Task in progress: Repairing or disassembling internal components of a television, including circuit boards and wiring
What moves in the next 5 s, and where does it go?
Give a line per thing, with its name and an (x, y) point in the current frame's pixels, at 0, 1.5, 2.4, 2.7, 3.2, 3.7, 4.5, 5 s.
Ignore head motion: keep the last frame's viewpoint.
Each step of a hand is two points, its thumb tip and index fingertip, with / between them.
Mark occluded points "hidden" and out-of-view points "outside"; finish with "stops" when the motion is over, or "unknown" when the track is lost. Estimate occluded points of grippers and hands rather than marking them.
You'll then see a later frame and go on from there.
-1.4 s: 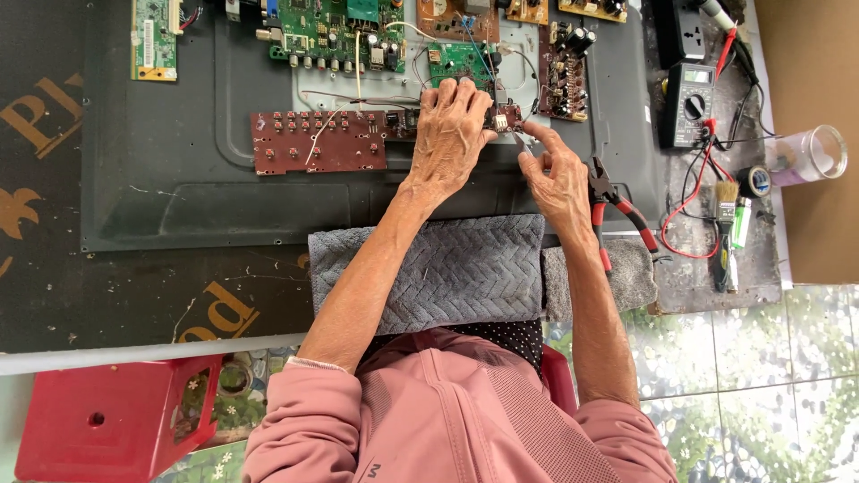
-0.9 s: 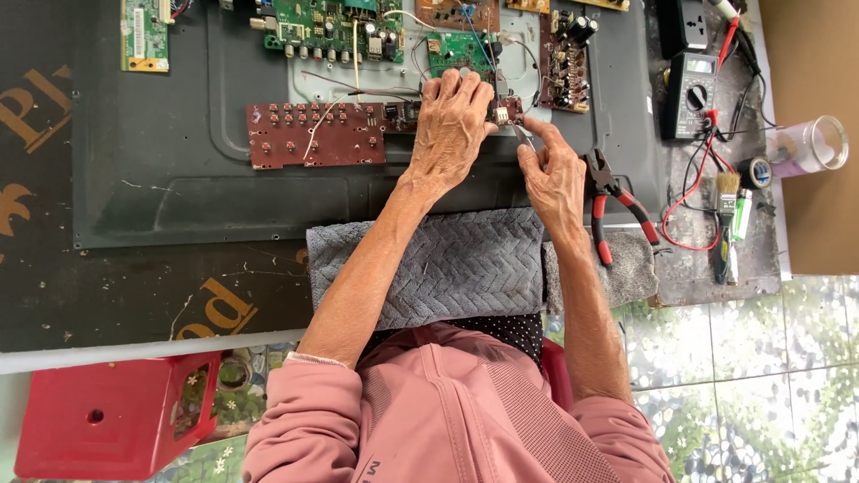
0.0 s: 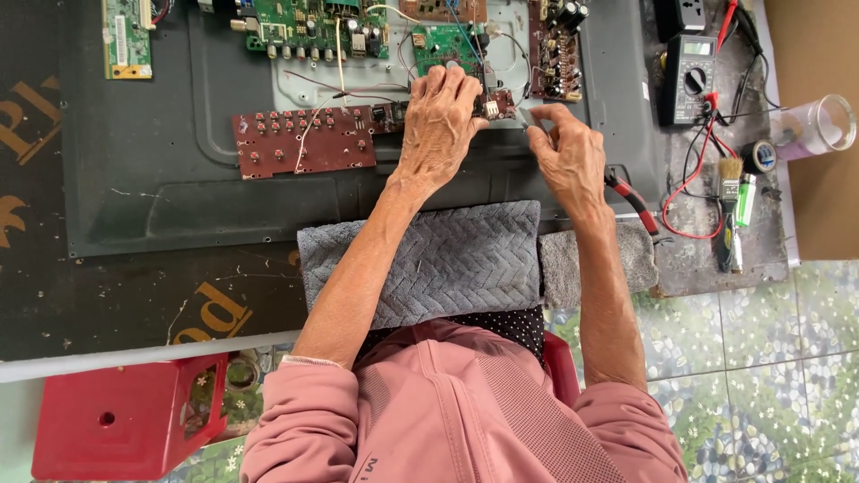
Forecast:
thin metal tweezers: (525, 119) (532, 117) (536, 115) (518, 104) (519, 94) (546, 99) (536, 114) (510, 129)
right hand: (536, 130)/(530, 118) (499, 120)/(516, 114) (510, 107)/(510, 110) (499, 102)/(514, 107) (508, 83)/(512, 89) (544, 101)/(565, 67) (535, 122)/(527, 96) (513, 138)/(516, 105)

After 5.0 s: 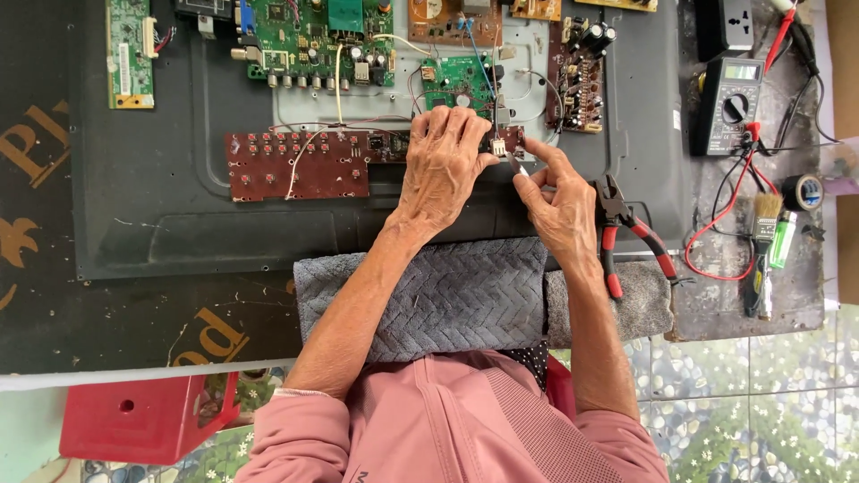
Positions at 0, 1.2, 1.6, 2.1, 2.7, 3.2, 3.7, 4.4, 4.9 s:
thin metal tweezers: (519, 166) (534, 176) (537, 179) (539, 149) (537, 149) (531, 151) (532, 153) stops
right hand: (522, 177)/(528, 142) (531, 187)/(527, 159) (535, 186)/(528, 157) (544, 145)/(548, 144) (542, 143)/(549, 144) (536, 144)/(546, 147) (538, 147)/(546, 146) (520, 162)/(538, 154) (531, 148)/(535, 149)

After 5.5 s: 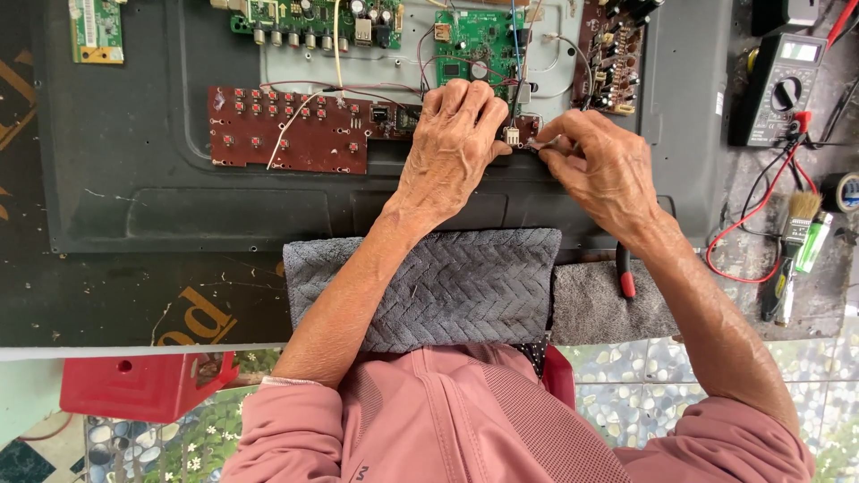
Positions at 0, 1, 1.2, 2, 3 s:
thin metal tweezers: (549, 144) (553, 153) (553, 150) (549, 145) (522, 276)
right hand: (547, 149)/(540, 141) (554, 161)/(544, 143) (557, 163)/(546, 141) (549, 149)/(548, 148) (466, 325)/(456, 318)

